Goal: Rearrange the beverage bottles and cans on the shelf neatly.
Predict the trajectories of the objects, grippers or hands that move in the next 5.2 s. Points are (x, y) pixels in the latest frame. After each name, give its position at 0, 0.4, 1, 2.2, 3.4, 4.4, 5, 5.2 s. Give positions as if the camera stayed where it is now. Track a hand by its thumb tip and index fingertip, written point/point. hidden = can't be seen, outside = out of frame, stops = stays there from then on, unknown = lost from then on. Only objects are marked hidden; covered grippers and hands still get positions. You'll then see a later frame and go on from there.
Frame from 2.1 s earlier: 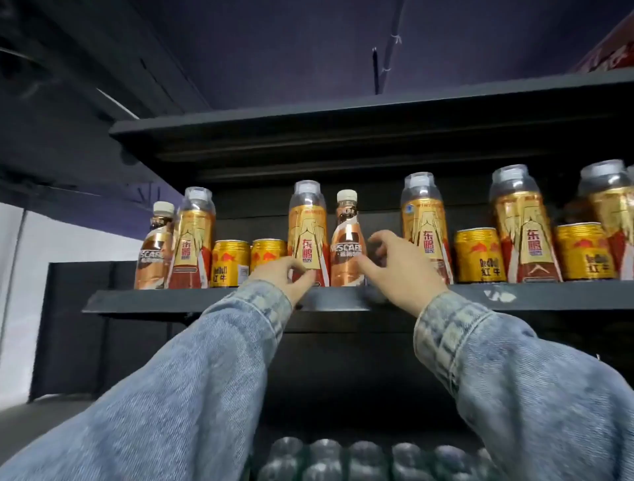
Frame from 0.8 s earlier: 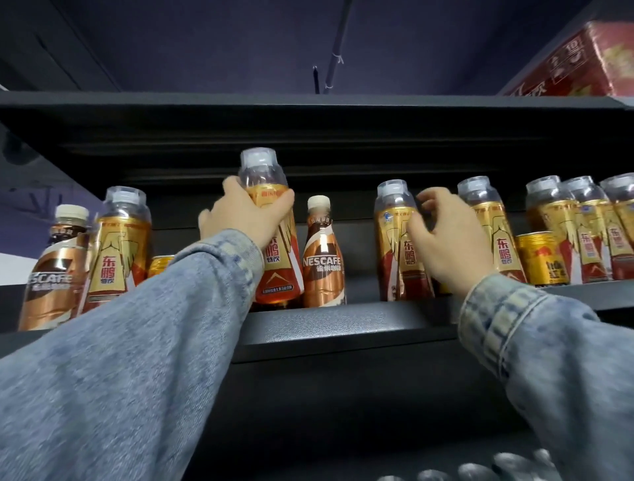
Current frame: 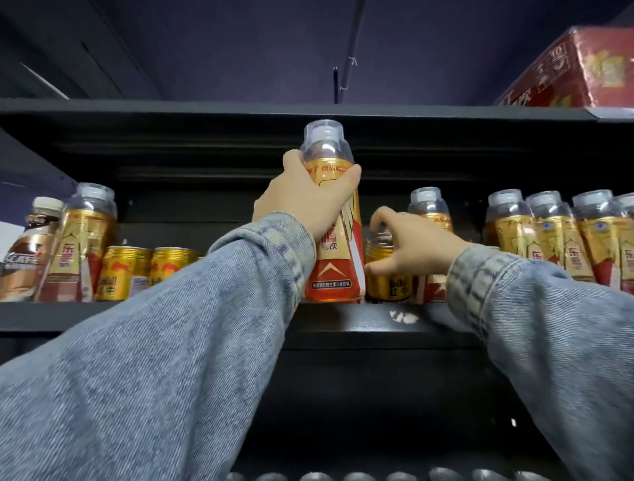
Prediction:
gold and red Dongpeng drink bottle: (330, 213) (388, 216) (397, 239) (389, 247) (379, 228) stops
gold Red Bull can: (388, 270) (452, 198) (474, 229) (439, 228) (210, 238) (216, 275) (217, 269) (217, 269)
brown Nescafe coffee bottle: (29, 253) (29, 253) (29, 253) (29, 253) (29, 253) (29, 253) (29, 235) (38, 248)
left hand: (357, 161)/(314, 158) (417, 174)/(363, 160) (421, 202)/(372, 197) (395, 215)/(369, 202) (114, 254)/(117, 245) (113, 246)/(119, 227) (33, 214)/(12, 206) (30, 242)/outside
right hand: (360, 266)/(367, 229) (447, 165)/(494, 132) (458, 199)/(505, 152) (427, 199)/(468, 151) (173, 217)/(193, 208) (177, 266)/(205, 253) (110, 189)/(143, 179) (66, 196)/(126, 185)

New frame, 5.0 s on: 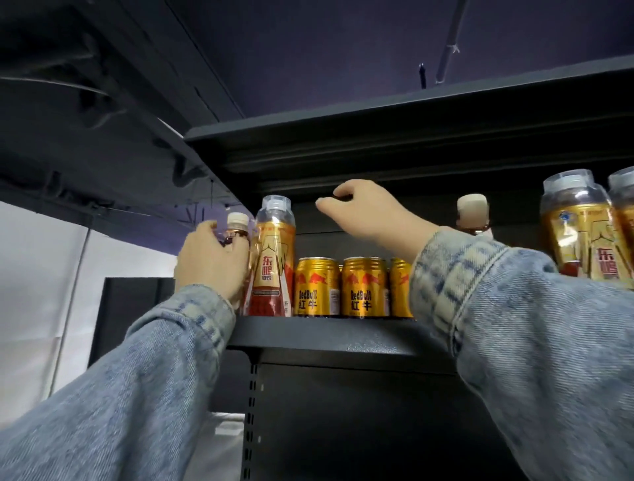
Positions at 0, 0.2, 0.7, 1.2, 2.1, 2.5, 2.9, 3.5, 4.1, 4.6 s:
gold and red Dongpeng drink bottle: (271, 258) (271, 258) (271, 258) (272, 217) outside outside outside outside outside outside
brown Nescafe coffee bottle: (236, 248) (233, 261) (231, 262) (228, 254) hidden hidden hidden hidden hidden hidden
left hand: (240, 227)/(218, 222) (231, 255)/(196, 253) (240, 278)/(216, 270) (233, 253)/(196, 231) outside outside outside outside outside outside
right hand: (317, 195)/(332, 184) (270, 207)/(306, 193) (241, 238)/(300, 201) (249, 185)/(293, 185) outside outside outside outside outside outside

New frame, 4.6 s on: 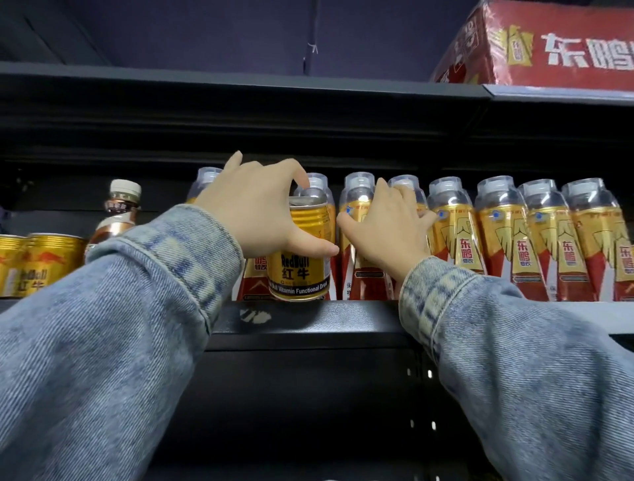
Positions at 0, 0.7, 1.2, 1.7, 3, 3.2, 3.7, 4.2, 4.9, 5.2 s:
gold Red Bull can: (52, 262) (52, 262) (52, 262) (52, 262) (52, 262) (52, 262) (52, 262) (52, 262) (28, 269) outside
gold Red Bull can: (299, 248) (60, 280) outside outside outside outside outside outside stops
left hand: (346, 244)/(311, 182) (125, 274)/(127, 197) outside outside outside outside outside outside outside outside
right hand: (344, 209)/(378, 179) (36, 212)/(105, 185) outside outside outside outside outside outside/(23, 231) (3, 249)/(68, 237) (20, 187)/(66, 161)

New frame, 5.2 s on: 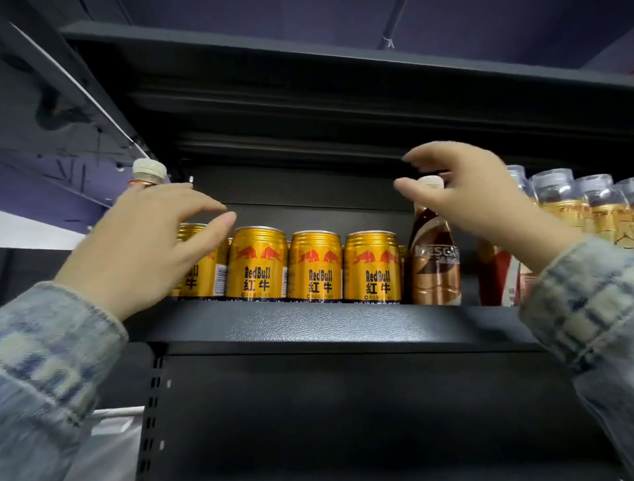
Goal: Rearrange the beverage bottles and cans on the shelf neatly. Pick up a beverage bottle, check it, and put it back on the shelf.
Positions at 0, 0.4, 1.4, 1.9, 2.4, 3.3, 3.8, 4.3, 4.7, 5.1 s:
brown Nescafe coffee bottle: (146, 181) (146, 181) (130, 223) (339, 166) outside outside outside outside outside outside
left hand: (243, 211)/(231, 212) (176, 209)/(187, 203) (167, 222)/(148, 222) (382, 141)/(344, 159) outside outside outside outside outside outside
right hand: (387, 181)/(397, 154) (409, 231)/(416, 246) (231, 265)/(235, 234) (324, 316)/(313, 284) outside outside outside outside outside outside

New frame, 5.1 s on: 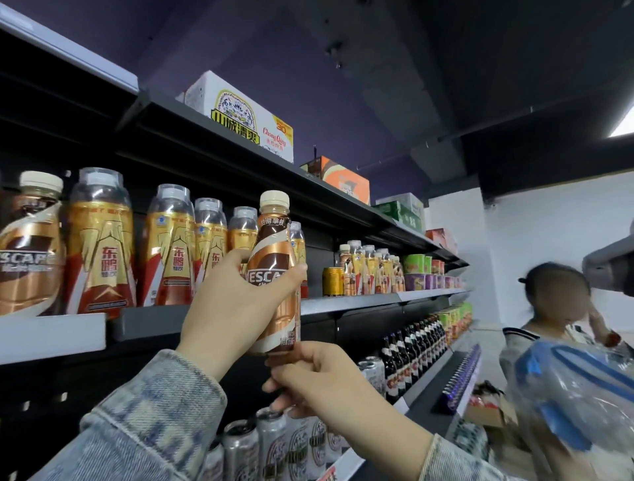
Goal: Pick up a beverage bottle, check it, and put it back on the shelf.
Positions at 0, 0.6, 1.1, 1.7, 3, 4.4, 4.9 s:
brown Nescafe coffee bottle: (274, 275) (295, 274) (327, 248) (321, 257) (338, 271) (341, 272) (351, 279)
gold Red Bull can: (333, 282) (333, 282) (333, 282) (363, 265) (389, 295) (366, 305) (276, 298)
left hand: (306, 263)/(278, 262) (320, 267)/(297, 260) (344, 244)/(321, 239) (333, 254)/(308, 246) (349, 268)/(346, 273) (353, 247)/(343, 263) (292, 236)/(290, 248)
right hand: (272, 366)/(260, 362) (291, 347)/(283, 342) (338, 286)/(351, 279) (354, 258)/(370, 258) (378, 288)/(388, 280) (354, 300)/(363, 284) (273, 287)/(267, 264)

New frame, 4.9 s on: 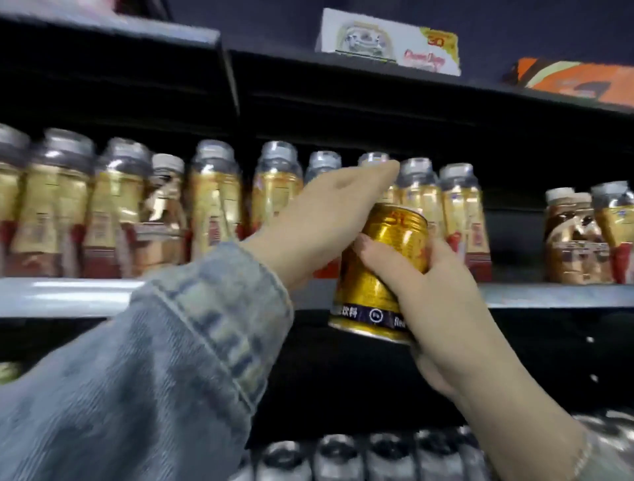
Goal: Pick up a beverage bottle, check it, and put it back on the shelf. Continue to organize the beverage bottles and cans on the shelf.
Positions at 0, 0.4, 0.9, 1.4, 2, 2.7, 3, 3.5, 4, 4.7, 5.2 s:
gold Red Bull can: (381, 273) outside hidden hidden outside outside outside outside outside stops
left hand: (402, 163)/(411, 189) outside unknown
right hand: (352, 250)/(366, 218) outside unknown

